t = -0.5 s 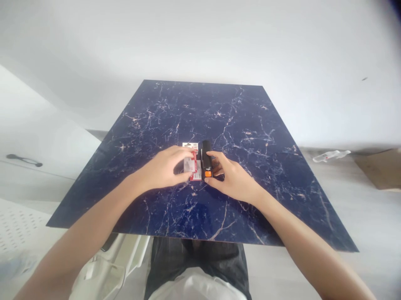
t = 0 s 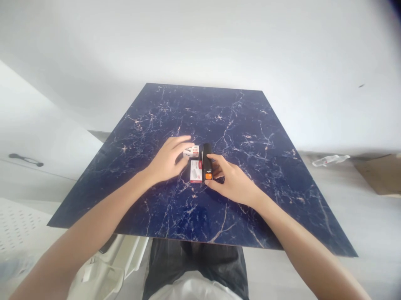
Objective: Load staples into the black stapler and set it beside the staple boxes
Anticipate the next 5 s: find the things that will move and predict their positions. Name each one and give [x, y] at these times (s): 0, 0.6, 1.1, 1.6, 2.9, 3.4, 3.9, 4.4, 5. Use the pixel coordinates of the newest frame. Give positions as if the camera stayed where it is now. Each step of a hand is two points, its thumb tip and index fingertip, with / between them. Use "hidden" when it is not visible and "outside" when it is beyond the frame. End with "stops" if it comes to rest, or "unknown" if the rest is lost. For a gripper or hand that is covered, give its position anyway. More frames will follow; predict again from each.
black stapler with orange button: [207, 163] [208, 163] [213, 160] [275, 138] [303, 139] stops
red and white staple box: [196, 170] [196, 170] [202, 167] [257, 145] [281, 146] stops
red and white staple box: [196, 181] [196, 181] [202, 177] [256, 153] [279, 153] stops
small white box with product picture: [192, 151] [196, 153] [200, 150] [255, 134] [275, 135] stops
left hand: [188, 158]/[195, 149] [190, 164]/[198, 154] [198, 181]/[205, 151] [255, 160]/[258, 135] [202, 172]/[206, 157] stops
right hand: [210, 181]/[206, 157] [210, 181]/[206, 157] [213, 176]/[211, 153] [265, 152]/[271, 133] [204, 178]/[202, 155] stops

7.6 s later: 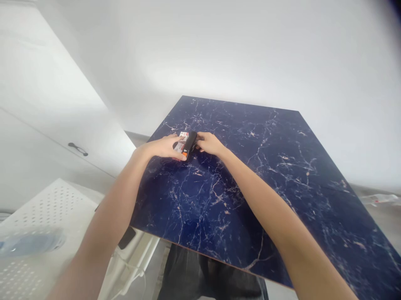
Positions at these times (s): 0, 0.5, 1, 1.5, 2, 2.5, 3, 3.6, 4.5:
red and white staple box: hidden hidden hidden hidden hidden [179, 151] [173, 128] [194, 148] [198, 148]
silver strip of staples: hidden hidden hidden [205, 146] [191, 159] stops
right hand: [198, 144]/[190, 139] [208, 136]/[201, 135] [211, 142]/[205, 142] [209, 145]/[207, 146] [204, 142]/[197, 131] [197, 152]/[195, 138] [198, 149]/[195, 139] [244, 176]/[236, 172] [246, 201]/[241, 174]

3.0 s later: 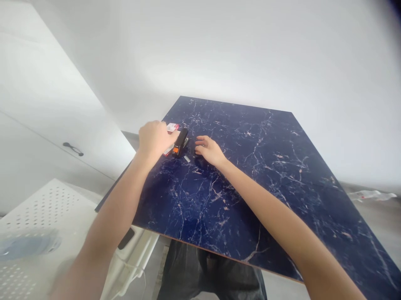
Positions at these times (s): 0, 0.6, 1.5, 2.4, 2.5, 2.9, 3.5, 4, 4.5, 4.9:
black stapler with orange button: [180, 142] [180, 142] [180, 142] [180, 142] [180, 142] [180, 142] [180, 142] [183, 140] [221, 163] [234, 175]
red and white staple box: [172, 127] [192, 147] [197, 147] [197, 147] [197, 147] [197, 147] [197, 147] [197, 147] [231, 176] [243, 182]
small white box with product picture: [182, 136] [182, 136] [182, 136] [182, 136] [182, 136] [182, 136] [182, 136] [202, 145] [224, 154] [243, 167]
silver strip of staples: [187, 158] [187, 158] [187, 158] [187, 158] [187, 158] [187, 158] [187, 158] [187, 158] [218, 182] [229, 200]
left hand: [178, 134]/[168, 137] [192, 139]/[185, 128] [243, 190]/[243, 177] [237, 194]/[242, 175] [238, 194]/[243, 174] [239, 194]/[242, 174] [235, 174]/[237, 166] [187, 142]/[186, 133] [219, 171]/[225, 161] [230, 181]/[234, 173]
right hand: [196, 148]/[194, 139] [241, 173]/[234, 170] [244, 197]/[239, 172] [237, 200]/[237, 170] [237, 199]/[238, 169] [238, 198]/[237, 170] [239, 196]/[237, 172] unknown

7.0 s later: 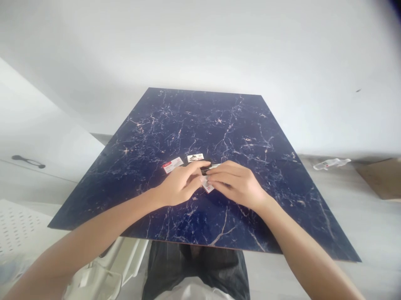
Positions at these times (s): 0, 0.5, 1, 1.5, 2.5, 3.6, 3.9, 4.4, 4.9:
black stapler with orange button: [202, 167] [200, 167] [198, 167] [195, 167] [204, 162] [211, 162] stops
red and white staple box: [209, 185] [209, 185] [209, 185] [209, 185] [212, 182] [211, 193] [195, 193] [178, 164] [197, 174]
red and white staple box: [172, 165] [172, 165] [172, 165] [172, 165] [172, 165] [172, 165] [172, 165] [180, 169] [197, 185]
left hand: [201, 177]/[209, 165] [192, 164]/[197, 163] [189, 161]/[194, 161] [186, 175]/[191, 164] [196, 176]/[196, 164] [205, 194]/[199, 184] [190, 197]/[190, 190] [176, 175]/[179, 162] [190, 185]/[197, 175]
right hand: [215, 181]/[207, 181] [222, 165]/[219, 165] [222, 166]/[218, 168] [230, 163]/[227, 164] [218, 180]/[221, 179] [211, 176]/[214, 148] stops

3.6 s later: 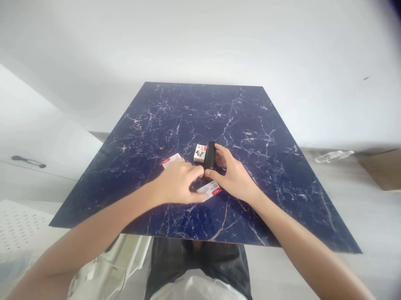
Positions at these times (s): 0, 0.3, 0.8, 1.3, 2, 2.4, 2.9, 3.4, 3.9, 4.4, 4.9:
black stapler with orange button: [210, 157] [209, 159] [210, 159] [209, 160] [210, 160] [209, 160] [210, 160] [222, 153] [277, 137] [295, 134] [297, 140]
red and white staple box: [209, 189] [194, 189] [176, 160] [195, 170] [197, 167] [198, 168] [198, 167] [212, 161] [267, 146] [282, 144] [281, 146]
red and white staple box: [171, 161] [171, 161] [179, 165] [196, 181] [197, 178] [198, 178] [198, 177] [211, 171] [264, 154] [278, 152] [279, 153]
small white box with product picture: [200, 153] [200, 153] [200, 153] [200, 153] [200, 150] [200, 150] [199, 150] [210, 146] [261, 134] [276, 132] [275, 133]
left hand: [204, 190]/[199, 180] [189, 194]/[189, 187] [175, 171]/[177, 158] [189, 182]/[196, 170] [192, 182]/[205, 154] [194, 183]/[206, 153] [194, 183]/[204, 152] [210, 176]/[216, 143] [265, 160]/[264, 130] [282, 160]/[280, 130] [220, 160]/[222, 145]
right hand: [210, 171]/[213, 143] [209, 171]/[213, 143] [209, 171]/[213, 144] [209, 171]/[212, 144] [210, 172]/[212, 144] [210, 171]/[212, 144] [207, 179]/[213, 143] [220, 164]/[226, 138] [272, 143]/[279, 133] [291, 138]/[304, 126] [232, 149]/[235, 132]

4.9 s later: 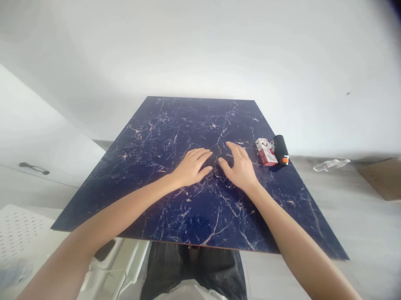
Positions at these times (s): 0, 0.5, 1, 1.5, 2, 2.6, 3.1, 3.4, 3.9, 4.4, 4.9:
black stapler with orange button: [281, 150] [281, 150] [281, 150] [281, 150] [281, 150] [280, 147] [279, 145] [274, 145] [251, 151] [203, 149] [146, 149]
red and white staple box: [268, 155] [268, 155] [268, 155] [268, 155] [268, 155] [268, 155] [268, 155] [262, 156] [240, 159] [190, 156] [134, 161]
red and white staple box: [267, 163] [267, 163] [267, 163] [267, 163] [267, 163] [267, 163] [267, 163] [261, 162] [239, 165] [190, 165] [134, 166]
small white box with product picture: [263, 144] [263, 144] [263, 144] [263, 144] [263, 144] [263, 144] [263, 144] [255, 146] [232, 148] [187, 145] hidden
left hand: [212, 168]/[214, 154] [196, 172]/[199, 158] [196, 174]/[199, 160] [196, 174]/[199, 160] [195, 174]/[199, 162] [192, 171]/[193, 169] [193, 174]/[198, 168] [192, 173]/[197, 166] [181, 159]/[186, 154] [177, 154]/[181, 151] [136, 135]/[145, 128]
right hand: [223, 158]/[225, 142] [197, 175]/[195, 158] [196, 177]/[196, 159] [196, 176]/[196, 159] [197, 175]/[196, 160] [254, 139]/[257, 130] [269, 146]/[279, 144] [266, 144]/[270, 148] [245, 150]/[252, 156] [198, 147]/[205, 152] [146, 142]/[153, 151]

